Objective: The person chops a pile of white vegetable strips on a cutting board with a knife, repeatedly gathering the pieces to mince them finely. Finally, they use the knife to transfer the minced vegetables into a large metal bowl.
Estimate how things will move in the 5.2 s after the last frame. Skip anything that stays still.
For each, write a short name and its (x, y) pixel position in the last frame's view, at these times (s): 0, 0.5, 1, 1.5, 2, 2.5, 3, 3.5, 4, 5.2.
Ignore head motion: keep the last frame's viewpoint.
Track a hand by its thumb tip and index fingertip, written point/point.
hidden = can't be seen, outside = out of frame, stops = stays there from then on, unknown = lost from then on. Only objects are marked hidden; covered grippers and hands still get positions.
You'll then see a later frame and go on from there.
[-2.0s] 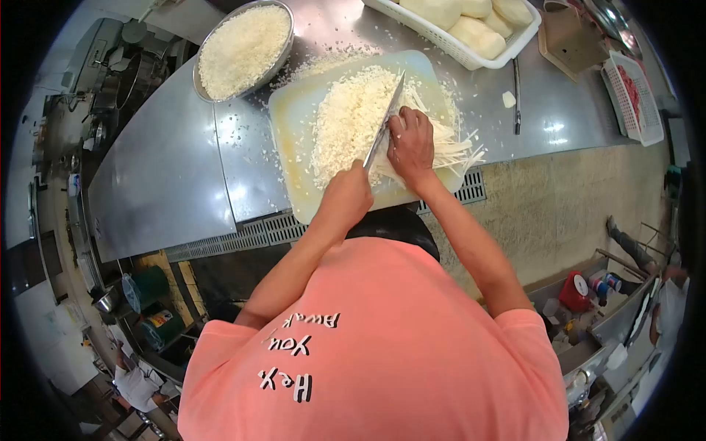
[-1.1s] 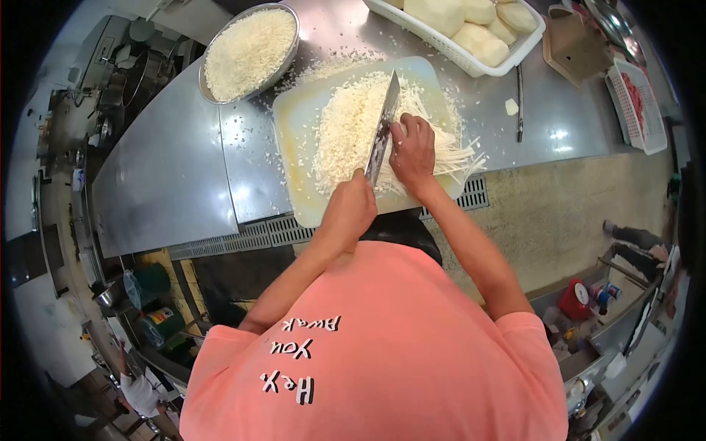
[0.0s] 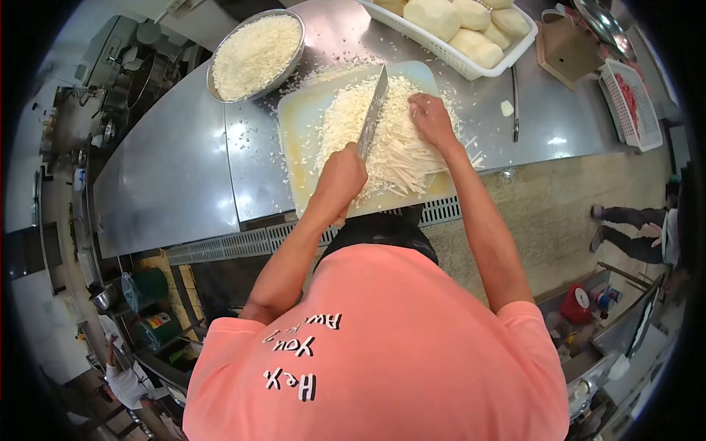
steel cleaver with wooden handle: (373, 112) (396, 116) (403, 111) (409, 113) (401, 124) (400, 117) (388, 123) (393, 133) (397, 128) (339, 114)
left hand: (358, 157)/(352, 160) (372, 157)/(368, 158) (373, 154)/(369, 155) (379, 157)/(376, 156) (375, 172)/(369, 174) (378, 158)/(372, 160) (370, 168)/(366, 171) (377, 185)/(370, 187) (386, 172)/(378, 178) (332, 154)/(328, 159)
right hand: (416, 105)/(415, 94) (409, 125)/(409, 119) (409, 127)/(409, 120) (412, 129)/(412, 123) (410, 129)/(410, 121) (410, 131)/(410, 124) (407, 147)/(405, 139) (404, 150)/(401, 141) (404, 151)/(401, 143) (394, 184)/(387, 138)

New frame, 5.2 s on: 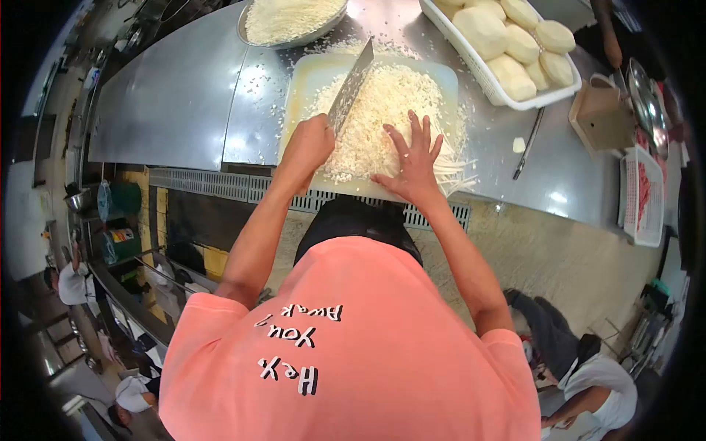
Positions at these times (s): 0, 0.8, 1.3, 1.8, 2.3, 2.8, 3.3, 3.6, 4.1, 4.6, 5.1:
steel cleaver with wooden handle: (350, 88) (298, 70) (266, 122) (327, 97) (370, 79) (418, 109) (424, 116) (420, 118) (423, 116) (397, 104) (389, 111)
pile of white vegetable strips and minced pieces: (384, 123) (338, 131) (367, 132) (365, 121) (376, 124) (386, 119) (386, 118) (383, 118) stops
left hand: (329, 125)/(324, 128) (280, 116)/(281, 115) (255, 151)/(259, 157) (324, 146)/(323, 153) (339, 130)/(332, 132) (376, 142)/(373, 140) (375, 155)/(372, 152) (376, 154)/(370, 154) (386, 144)/(380, 143) (359, 142)/(353, 142) (351, 152)/(350, 145)
right hand: (378, 174)/(388, 128) (331, 88)/(327, 83) (415, 139)/(429, 104) (390, 171)/(414, 113) (399, 154)/(423, 117) (417, 133)/(420, 125) (417, 133)/(421, 125) (417, 134)/(422, 125) (418, 135)/(421, 125) (401, 153)/(405, 146) (403, 177)/(400, 170)

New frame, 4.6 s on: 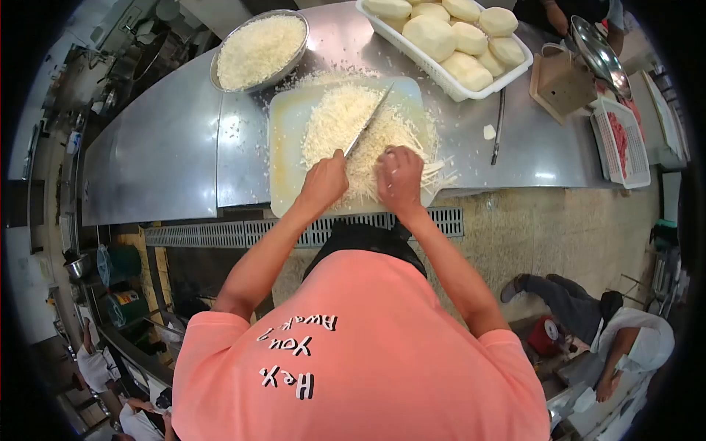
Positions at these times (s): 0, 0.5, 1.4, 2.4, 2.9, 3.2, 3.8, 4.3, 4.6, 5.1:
steel cleaver with wooden handle: (368, 121) (362, 129) (384, 136) (379, 133) (362, 126) (349, 123) (319, 119) (334, 108) (271, 143) (300, 133)
pile of white vegetable strips and minced pieces: (361, 141) (357, 140) (357, 141) (358, 143) (363, 143) (366, 142) (359, 145) (354, 150) (354, 152) (342, 153)
left hand: (341, 163)/(336, 164) (336, 173)/(334, 167) (364, 183)/(360, 182) (366, 172)/(361, 170) (344, 166)/(339, 163) (332, 166)/(329, 165) (307, 160)/(304, 161) (301, 141)/(304, 137) (270, 184)/(269, 186) (319, 174)/(318, 177)
right hand: (381, 164)/(383, 157) (387, 186)/(383, 180) (388, 163)/(385, 154) (390, 164)/(386, 153) (379, 187)/(372, 183) (378, 201)/(376, 196) (384, 155)/(399, 123) (372, 153)/(390, 117) (375, 87)/(374, 77) (320, 108)/(312, 109)

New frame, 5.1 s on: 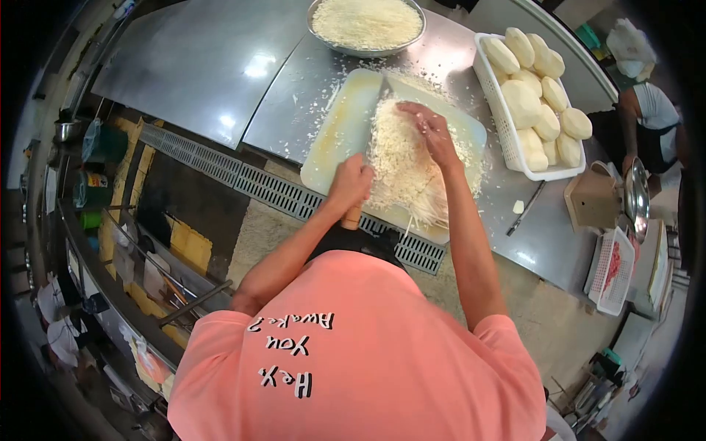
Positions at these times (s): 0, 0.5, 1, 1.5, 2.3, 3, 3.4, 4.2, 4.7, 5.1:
steel cleaver with wooden handle: (375, 119) (441, 130) (462, 165) (457, 175) (462, 176) (451, 161) (446, 176) (447, 176) (450, 174) (449, 169)
pile of white vegetable strips and minced pieces: (406, 161) (418, 163) (423, 156) (424, 155) (421, 155) (426, 161) (419, 159) (421, 158) stops
left hand: (372, 166)/(368, 168) (403, 168)/(396, 164) (422, 182)/(417, 180) (415, 193)/(413, 192) (422, 194)/(415, 194) (408, 187)/(403, 186) (405, 203)/(400, 203) (415, 209)/(406, 210) (422, 204)/(413, 202) (416, 198)/(407, 197)
right hand: (415, 112)/(403, 106) (455, 178)/(456, 167) (452, 183)/(456, 176) (451, 186)/(456, 178) (451, 185)/(455, 179) (454, 192)/(456, 188) (438, 195)/(441, 186) (437, 197)/(441, 185) (439, 198)/(442, 187) (445, 199)/(447, 191)

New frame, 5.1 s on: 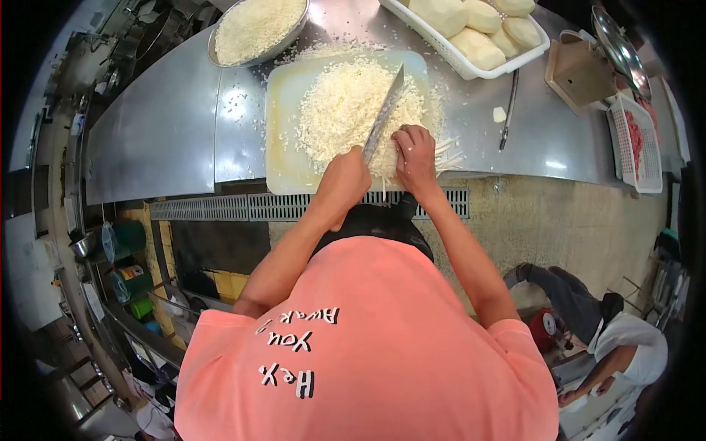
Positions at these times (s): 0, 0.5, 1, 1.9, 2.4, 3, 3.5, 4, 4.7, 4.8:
steel cleaver with wooden handle: (383, 114) (377, 112) (377, 105) (407, 111) (411, 116) (381, 111) (343, 142) (312, 90) (273, 67) (287, 68)
pile of white vegetable strips and minced pieces: (360, 118) (362, 117) (360, 117) (363, 114) (361, 114) (350, 110) (346, 106) (328, 111) (318, 115) (316, 114)
left hand: (362, 158)/(356, 161) (355, 157)/(348, 157) (354, 157)/(349, 155) (370, 155)/(368, 153) (377, 155)/(373, 158) (351, 151)/(344, 151) (303, 169)/(299, 163) (287, 134)/(281, 135) (253, 107)/(254, 108) (262, 101)/(264, 100)
right hand: (401, 143)/(397, 135) (399, 181)/(399, 175) (386, 168)/(405, 116) (407, 134)/(407, 126) (408, 136)/(408, 127) (408, 130)/(407, 126) (414, 119)/(411, 114) (405, 97)/(404, 91) (347, 65)/(343, 59) (330, 74)/(325, 71)

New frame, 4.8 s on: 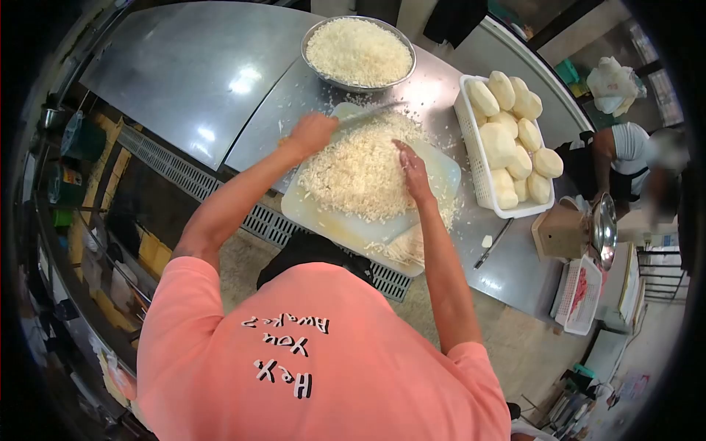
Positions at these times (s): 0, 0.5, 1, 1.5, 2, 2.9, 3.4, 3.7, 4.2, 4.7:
steel cleaver with wooden handle: (367, 115) (300, 148) (353, 143) (400, 167) (361, 131) (432, 205) stops
pile of white vegetable strips and minced pieces: (366, 171) (368, 183) (377, 183) (386, 186) (385, 186) (392, 190) stops
left hand: (328, 126)/(328, 125) (283, 184)/(280, 185) (340, 188)/(330, 190) (361, 197)/(355, 197) (332, 154)/(328, 154) (396, 226)/(396, 219) (395, 236)/(392, 230) (397, 239)/(393, 233) stops
right hand: (403, 150)/(395, 141) (432, 144)/(424, 137) (394, 155)/(385, 142) (403, 256)/(432, 213) (398, 227)/(431, 210) (420, 226)/(424, 218) (417, 228)/(421, 218) stops

